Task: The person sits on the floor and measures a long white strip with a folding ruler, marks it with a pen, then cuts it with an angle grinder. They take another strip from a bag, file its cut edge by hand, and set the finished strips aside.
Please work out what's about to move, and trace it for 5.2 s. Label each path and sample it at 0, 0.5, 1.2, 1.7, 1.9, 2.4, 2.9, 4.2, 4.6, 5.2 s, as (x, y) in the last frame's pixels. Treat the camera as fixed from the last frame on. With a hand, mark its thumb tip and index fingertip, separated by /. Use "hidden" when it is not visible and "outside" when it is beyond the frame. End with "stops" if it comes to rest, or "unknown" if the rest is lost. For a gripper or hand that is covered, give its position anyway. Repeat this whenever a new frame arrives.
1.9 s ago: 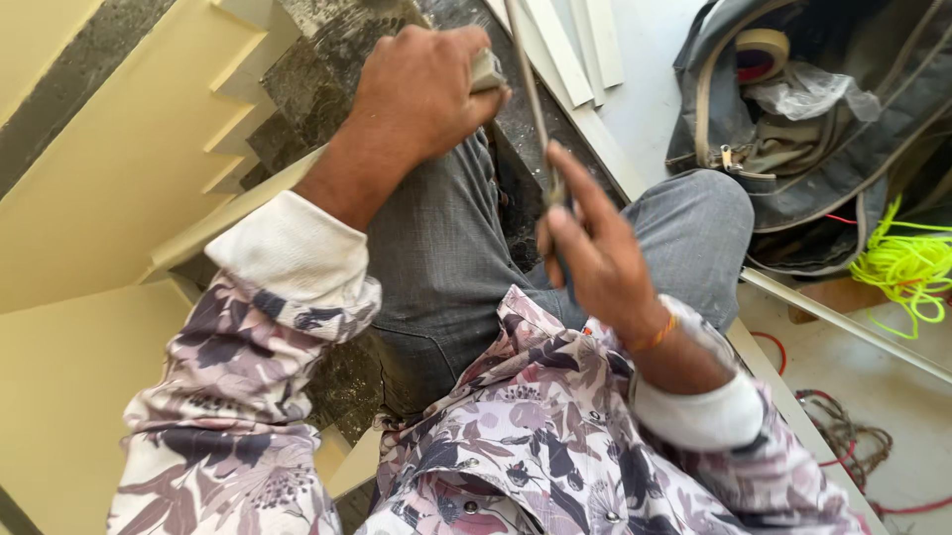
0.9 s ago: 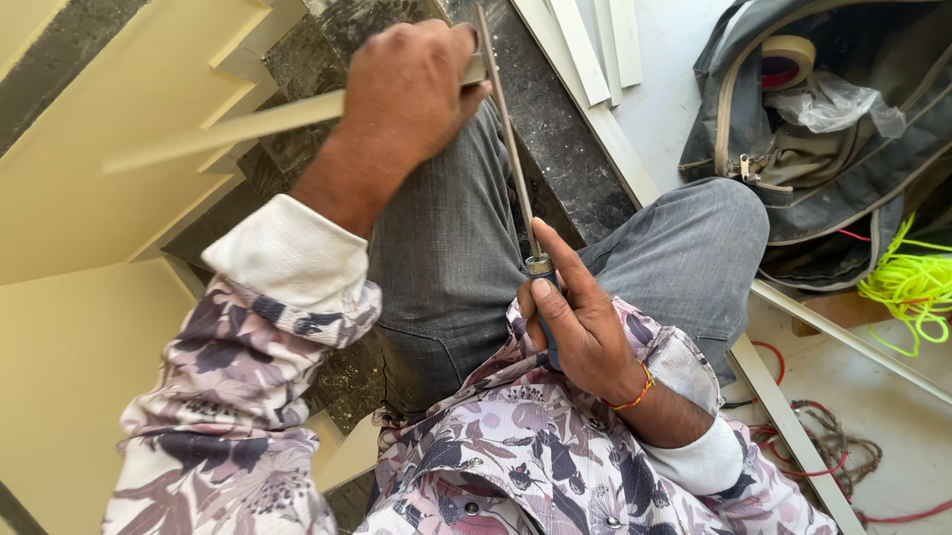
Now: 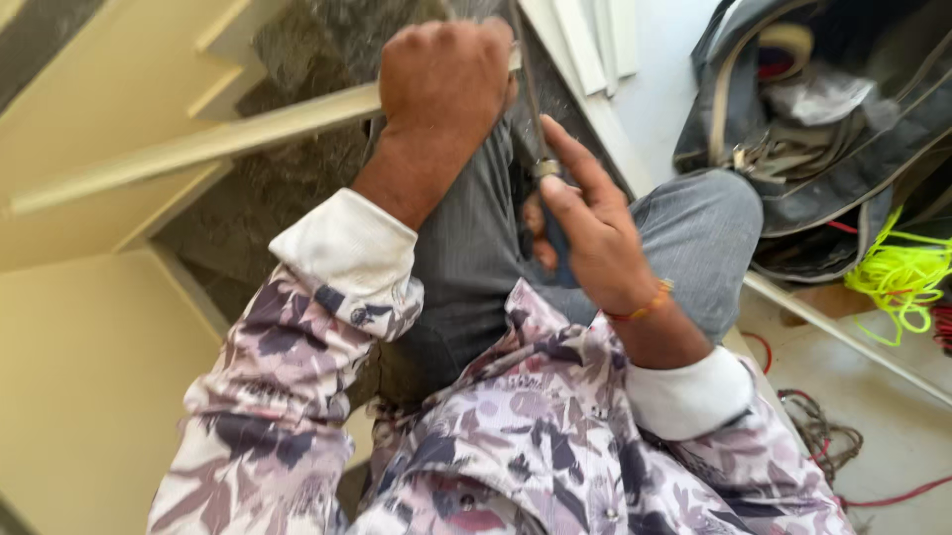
flat metal file with blue handle: (535, 111) (537, 154) (539, 149) (532, 75) (533, 113) (529, 98) (599, 97) (580, 64) (578, 46) (557, 143)
white aluminium profile strip: (268, 129) (262, 139) (270, 131) (285, 130) (270, 142) (273, 131) (272, 137) (423, 109) (442, 122) (436, 142)
left hand: (494, 59)/(480, 50) (506, 70)/(480, 47) (498, 71)/(482, 59) (502, 61)/(486, 58) (495, 65)/(484, 61) (497, 48)/(488, 56) (493, 81)/(484, 45) outside/(508, 30) outside/(505, 49) (538, 30)/(533, 58)
right hand: (557, 222)/(553, 160) (551, 224)/(542, 159) (550, 211)/(543, 142) (543, 151)/(539, 94) (543, 183)/(540, 120) (536, 152)/(531, 96) (608, 146)/(606, 102) (561, 149)/(587, 87) (559, 137)/(582, 71) (554, 204)/(568, 136)

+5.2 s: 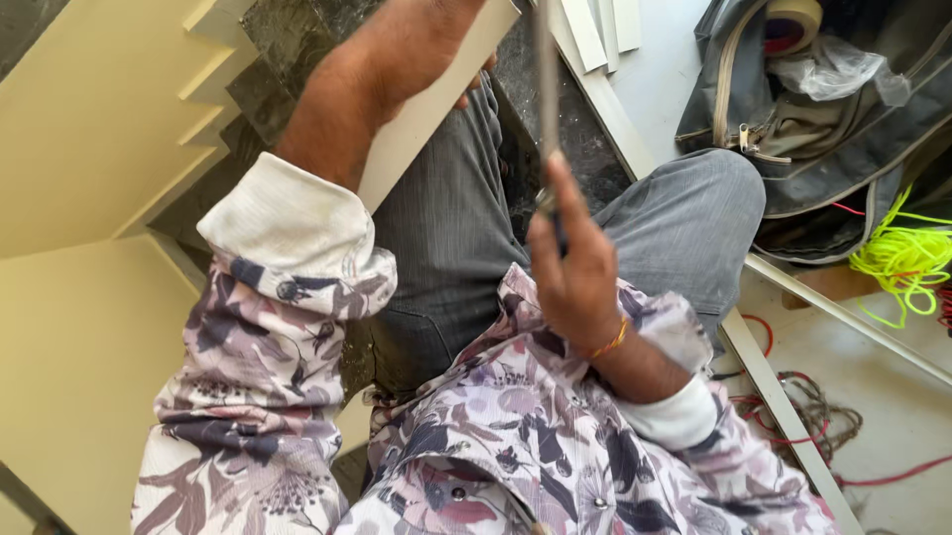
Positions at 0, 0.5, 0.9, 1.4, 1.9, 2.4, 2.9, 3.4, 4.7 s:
flat metal file with blue handle: (547, 119) (572, 117) (522, 60) (518, 43) (725, 98) (757, 91) (637, 76) (613, 127) (515, 103)
white aluminium profile strip: (416, 119) (483, 34) (320, 118) (319, 116) (362, 122) (398, 127) (361, 156) (314, 108) (297, 121)
left hand: outside/(521, 25) (502, 64)/outside (494, 62)/(471, 24) (503, 73)/(485, 46) outside (35, 97)/(77, 69) (509, 190)/(526, 111) (508, 77)/(489, 42) (486, 44)/(451, 16)
right hand: (544, 185)/(559, 111) (562, 214)/(579, 142) (532, 179)/(539, 106) (534, 146)/(539, 82) (668, 147)/(678, 127) (679, 148)/(692, 132) (579, 182)/(601, 141) (590, 218)/(609, 155) (537, 190)/(539, 118)

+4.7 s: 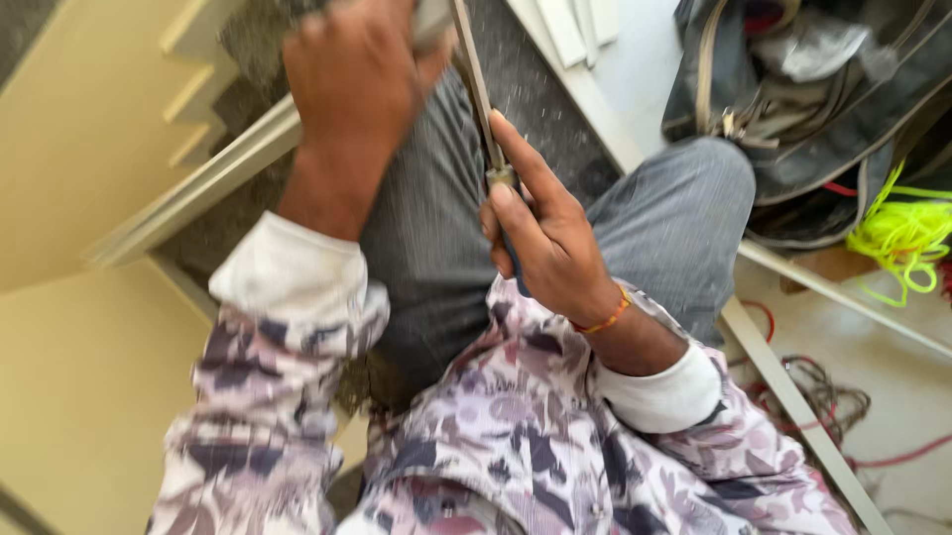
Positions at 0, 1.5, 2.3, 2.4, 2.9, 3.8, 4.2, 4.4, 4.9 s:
flat metal file with blue handle: (482, 107) (532, 150) (496, 103) (499, 66) (568, 104) (499, 57) (513, 90) (511, 130) (529, 123)
white aluminium profile strip: (265, 141) (246, 142) (270, 129) (258, 130) (268, 81) (286, 169) (298, 158) (278, 157) (306, 126)
left hand: (452, 47)/(413, 23) (445, 52)/(412, 5) (471, 73)/(447, 34) (465, 78)/(433, 34) (452, 35)/outside (468, 78)/(416, 50) (480, 95)/(444, 64) (475, 96)/(438, 64) (499, 186)/(483, 145)
right hand: (511, 194)/(509, 121) (542, 217)/(533, 143) (501, 122)/(494, 73) (517, 133)/(510, 88) (570, 195)/(575, 140) (519, 158)/(516, 86) (531, 182)/(527, 106) (536, 224)/(531, 146) (540, 175)/(541, 130)

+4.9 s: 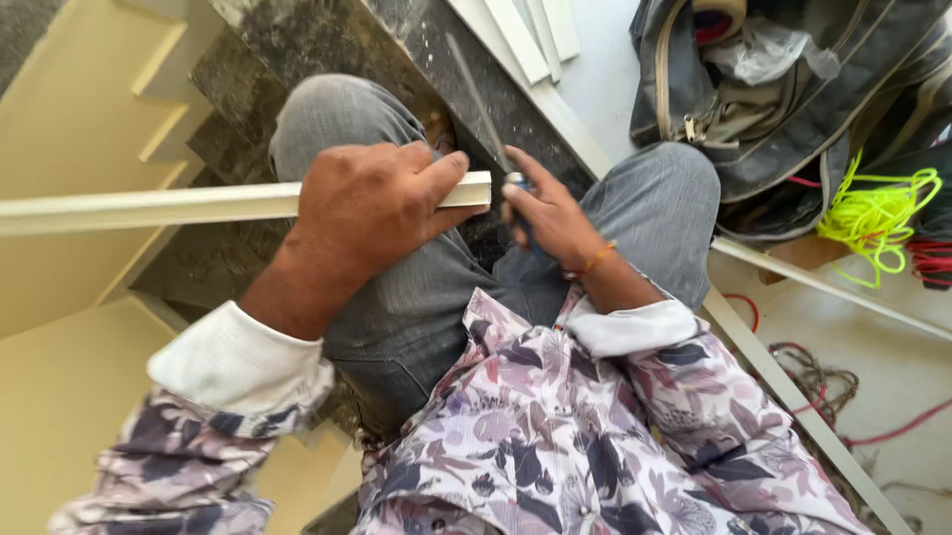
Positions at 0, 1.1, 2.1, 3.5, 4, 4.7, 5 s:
flat metal file with blue handle: (497, 146) (691, 142) (688, 140) (703, 128) (652, 57) (733, 132) (713, 112)
white aluminium profile strip: (238, 204) outside outside stops
white aluminium profile strip: (518, 40) (518, 40) outside outside outside outside outside
left hand: (469, 212)/(450, 174) (636, 59)/(632, 57) (525, 77)/(531, 70) outside outside (771, 51)/(778, 18) (783, 64)/(776, 44)
right hand: (511, 195)/(510, 151) (650, 227)/(687, 187) (646, 217)/(680, 179) (662, 224)/(699, 177) (649, 170)/(684, 111) (744, 272)/(776, 184) (719, 248)/(753, 152)

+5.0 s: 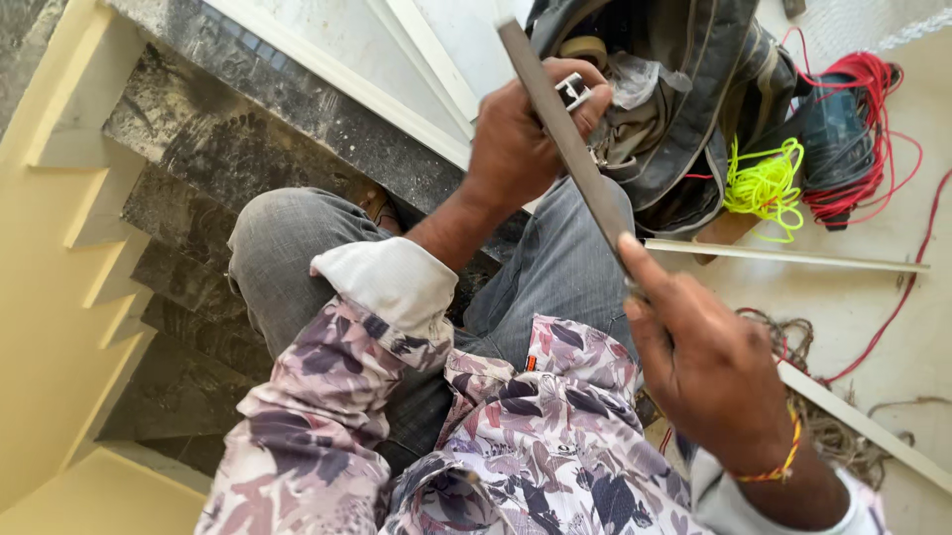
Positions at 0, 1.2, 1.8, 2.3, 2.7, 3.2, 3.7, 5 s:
flat metal file with blue handle: (588, 175) (588, 136) (623, 106) (606, 151) (596, 161) (643, 24) (561, 156) (625, 140)
white aluminium profile strip: (570, 95) (587, 101) (597, 146) (547, 104) (583, 113) (587, 125) (543, 66) (502, 161)
left hand: (630, 120)/(622, 104) (615, 105)/(605, 92) (622, 138)/(611, 97) (616, 115)/(607, 90) (617, 117)/(608, 93) (626, 120)/(617, 101) (508, 81)/(575, 72) (532, 68)/(546, 60)
right hand: (628, 276)/(626, 200) (613, 253)/(617, 177) (630, 233)/(637, 159) (628, 253)/(635, 178) (623, 246)/(626, 171) (647, 125)/(656, 48) (589, 248)/(600, 188) (611, 220)/(633, 173)

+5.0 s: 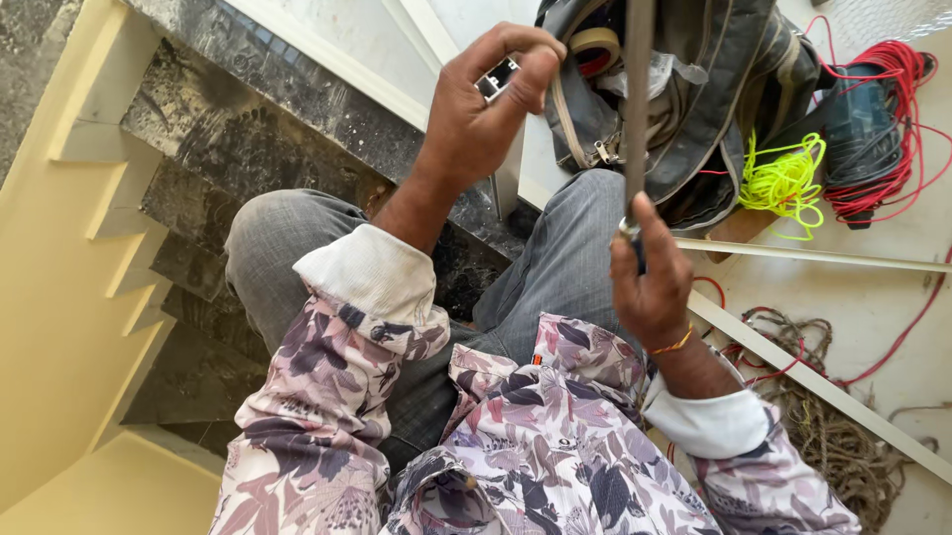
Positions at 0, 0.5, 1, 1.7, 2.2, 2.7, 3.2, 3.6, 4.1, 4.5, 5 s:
flat metal file with blue handle: (635, 134) (654, 43) (643, 40) (826, 136) outside (726, 80) (645, 144) (561, 135) (623, 150) (608, 118) (624, 182)
white aluminium profile strip: (506, 156) (534, 174) (599, 146) (451, 54) (723, 132) (586, 149) (509, 128) (531, 157) (611, 117) (623, 123) (607, 100)
left hand: (535, 60)/(551, 51) (521, 95)/(555, 87) (630, 149)/(614, 120) outside (474, 55)/outside (598, 175)/(604, 151) (475, 44)/(555, 60) (551, 88)/(591, 81) (639, 116)/(642, 87) (659, 122)/(653, 109) (653, 105)/(643, 91)
right hand: (619, 217)/(642, 168) (636, 111)/(657, 49) (653, 129)/(661, 97) (812, 133)/(801, 137) (875, 118)/(918, 130) (643, 169)/(681, 155) (623, 232)/(648, 175) (591, 234)/(603, 173) (673, 284)/(678, 204) (662, 254)/(657, 177) (664, 276)/(655, 195)

